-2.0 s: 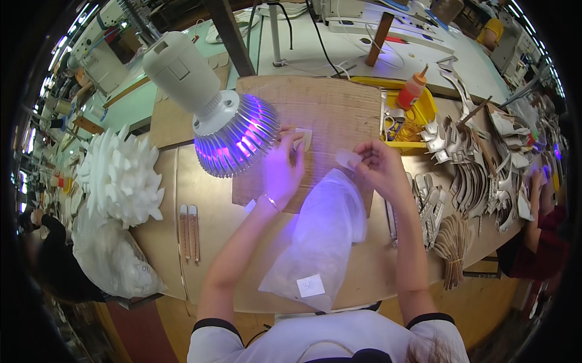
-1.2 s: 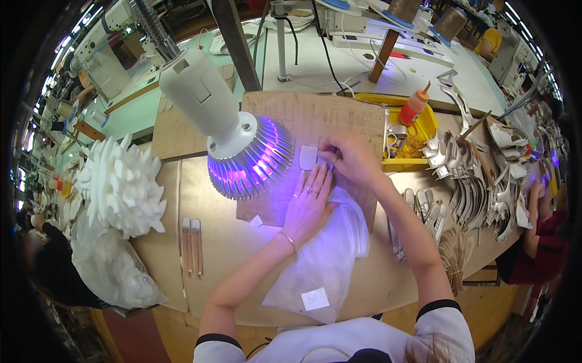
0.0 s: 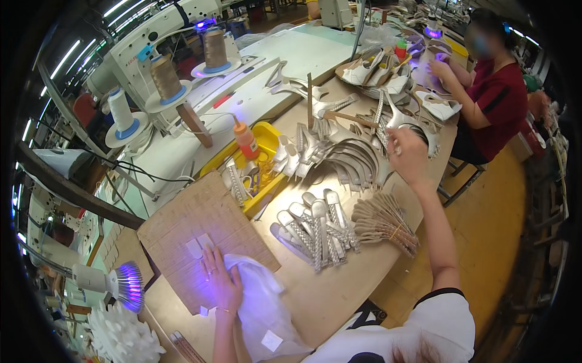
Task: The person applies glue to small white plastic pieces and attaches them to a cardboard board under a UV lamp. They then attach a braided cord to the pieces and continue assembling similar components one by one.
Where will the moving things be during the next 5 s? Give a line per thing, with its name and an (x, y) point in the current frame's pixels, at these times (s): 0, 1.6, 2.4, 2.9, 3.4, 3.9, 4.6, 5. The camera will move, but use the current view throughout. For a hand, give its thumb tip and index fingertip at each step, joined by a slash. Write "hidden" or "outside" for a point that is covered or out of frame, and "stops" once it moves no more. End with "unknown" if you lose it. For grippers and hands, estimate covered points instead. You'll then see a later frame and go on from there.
green-capped glue bottle: (401, 52) (401, 52) (401, 52) (398, 53) (404, 51) (402, 16) (228, 263) (179, 234)
left hand: (233, 268)/(214, 249) (420, 228)/(418, 198) (419, 228)/(417, 199) (425, 228)/(421, 199) (426, 224)/(423, 194) (440, 196)/(441, 177) (261, 280)/(257, 262) (224, 267)/(200, 257)
right hand: (395, 139)/(392, 130) (391, 68)/(391, 68) (389, 68)/(387, 72) (394, 53)/(395, 46) (395, 48)/(397, 47) (418, 28)/(411, 21) (268, 228)/(242, 237) (200, 230)/(182, 203)

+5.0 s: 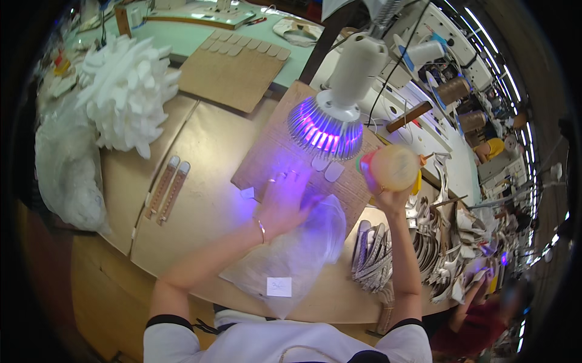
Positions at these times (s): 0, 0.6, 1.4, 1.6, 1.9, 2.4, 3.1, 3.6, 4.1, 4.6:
green-capped glue bottle: (389, 168) (348, 155) (344, 152) (335, 147) (348, 147) (335, 146) (337, 150) (336, 147) (337, 152) (337, 152)
right hand: (365, 171)/(389, 149) (335, 146)/(354, 122) (340, 149)/(361, 124) (335, 145)/(354, 124) (355, 139)/(374, 125) (343, 141)/(353, 125) (327, 156)/(340, 133) (333, 144)/(348, 125) (328, 155)/(352, 125) (330, 154)/(352, 126)

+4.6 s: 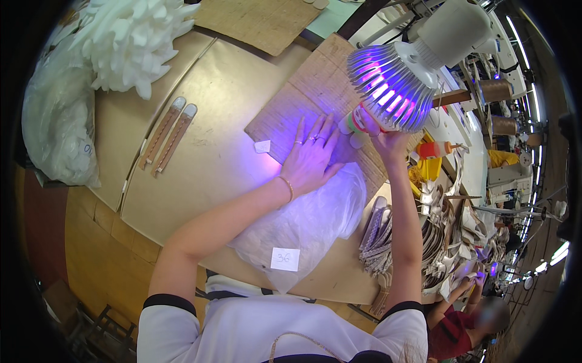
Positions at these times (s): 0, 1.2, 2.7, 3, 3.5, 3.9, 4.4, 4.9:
green-capped glue bottle: (367, 118) (383, 119) (397, 128) (394, 130) (399, 130) (396, 128) (398, 131) (385, 133)
left hand: (341, 165)/(335, 127) (332, 163)/(343, 140) stops
right hand: (360, 118)/(389, 94) (363, 123)/(400, 101) (373, 126)/(412, 109) (370, 130)/(408, 110) (377, 128)/(415, 113) (372, 128)/(410, 110) (375, 135)/(409, 114) (358, 138)/(399, 117)

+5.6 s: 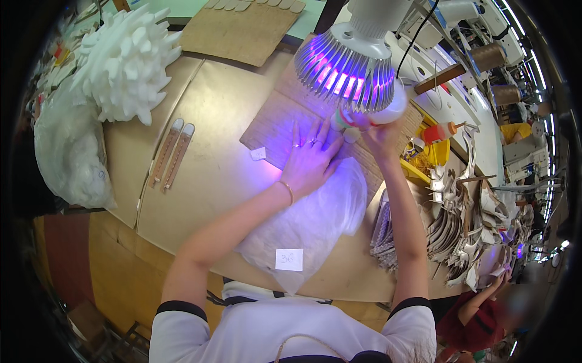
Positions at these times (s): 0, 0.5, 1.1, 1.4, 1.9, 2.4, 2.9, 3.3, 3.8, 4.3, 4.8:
green-capped glue bottle: (373, 111) (352, 124) (349, 111) (437, 135) (466, 280) (463, 152) (435, 140) (442, 136) (444, 135) (443, 137) (446, 140)
orange-capped glue bottle: (437, 132) (437, 132) (437, 132) (437, 132) (437, 132) (437, 132) (437, 132) (437, 132) (421, 125) (418, 121) (422, 123)
left hand: (336, 162)/(340, 137) (336, 162)/(338, 138) (331, 161)/(334, 138) (326, 158)/(330, 137) (316, 152)/(315, 125) (242, 200)/(234, 181) (227, 194)/(218, 175) (241, 188)/(235, 171) (275, 215)/(272, 197) (264, 215)/(261, 195) (293, 268)/(292, 219)
right hand: (346, 113)/(384, 83) (332, 123)/(364, 85) (327, 119)/(359, 82) (421, 138)/(454, 122) (454, 278)/(475, 271) (458, 157)/(459, 138) (447, 146)/(437, 131) (447, 144)/(438, 128) (437, 131)/(439, 124) (434, 134)/(436, 126) (342, 214)/(352, 205)

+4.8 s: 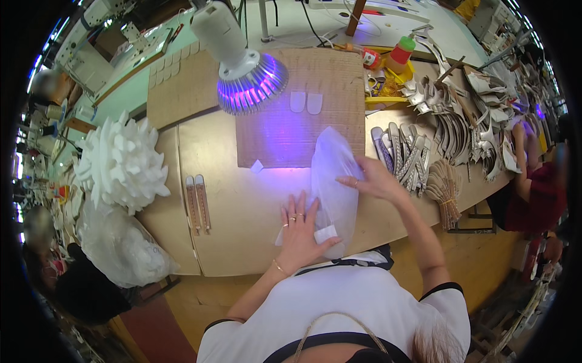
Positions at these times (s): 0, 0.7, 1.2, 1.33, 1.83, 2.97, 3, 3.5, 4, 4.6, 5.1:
brown cardboard board: (301, 107) (308, 109) (313, 128) stops
translucent plastic bag labelled 36: (329, 195) (345, 214) (354, 217) (356, 216) (325, 230) (282, 220) (285, 219) (305, 220) (285, 228) stops
stack of whitish plastic pieces: hidden hidden hidden hidden hidden (347, 205) (346, 205) (350, 197) (356, 195) (342, 209) (327, 175)
left hand: (334, 236)/(311, 198) (257, 128)/(239, 117) (311, 214)/(289, 196) (334, 224)/(315, 203) (309, 250)/(282, 223) (280, 247)/(256, 207) (284, 249)/(258, 204) (321, 251)/(316, 193) (346, 214)/(341, 177) (336, 206)/(327, 180) (307, 157)/(336, 162)
right hand: (346, 171)/(352, 159) (370, 213)/(357, 205) (383, 226)/(376, 204) (381, 228)/(376, 206) (324, 243)/(313, 224) (342, 215)/(341, 201) (339, 216)/(338, 201) (351, 214)/(356, 189) (359, 212)/(371, 182) (341, 215)/(348, 202) (323, 188)/(329, 167)

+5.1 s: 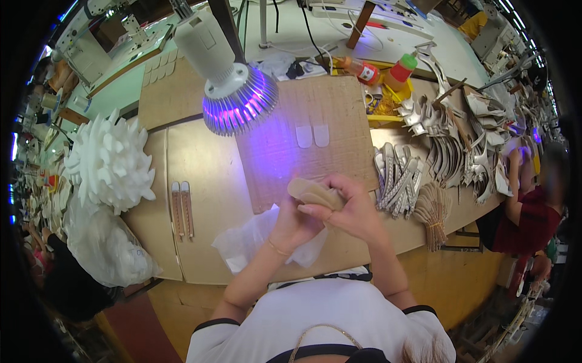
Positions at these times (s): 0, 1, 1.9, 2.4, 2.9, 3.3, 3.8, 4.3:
brown cardboard board: (306, 142) (306, 142) (306, 142) (306, 142) (306, 142) (306, 142) (289, 131) (358, 184)
stack of whitish plastic pieces: (314, 194) (287, 205) (249, 169) (246, 137) (246, 128) (252, 125) (195, 145) (261, 155)
small white rounded plastic piece: hidden hidden (260, 131) (252, 99) (252, 97) (257, 96) (269, 108) (283, 122)
left hand: (294, 174)/(324, 181) (269, 182)/(292, 179) (249, 143)/(257, 142) (238, 118)/(240, 119) (244, 108)/(250, 110) (251, 106)/(255, 108) (193, 118)/(198, 121) (269, 132)/(270, 138)
right hand: (308, 208)/(316, 186) (347, 234)/(355, 216) (265, 153)/(259, 138) (257, 103)/(264, 83) (254, 99)/(266, 81) (260, 94)/(271, 78) (342, 120)/(353, 112) (419, 198)/(421, 195)

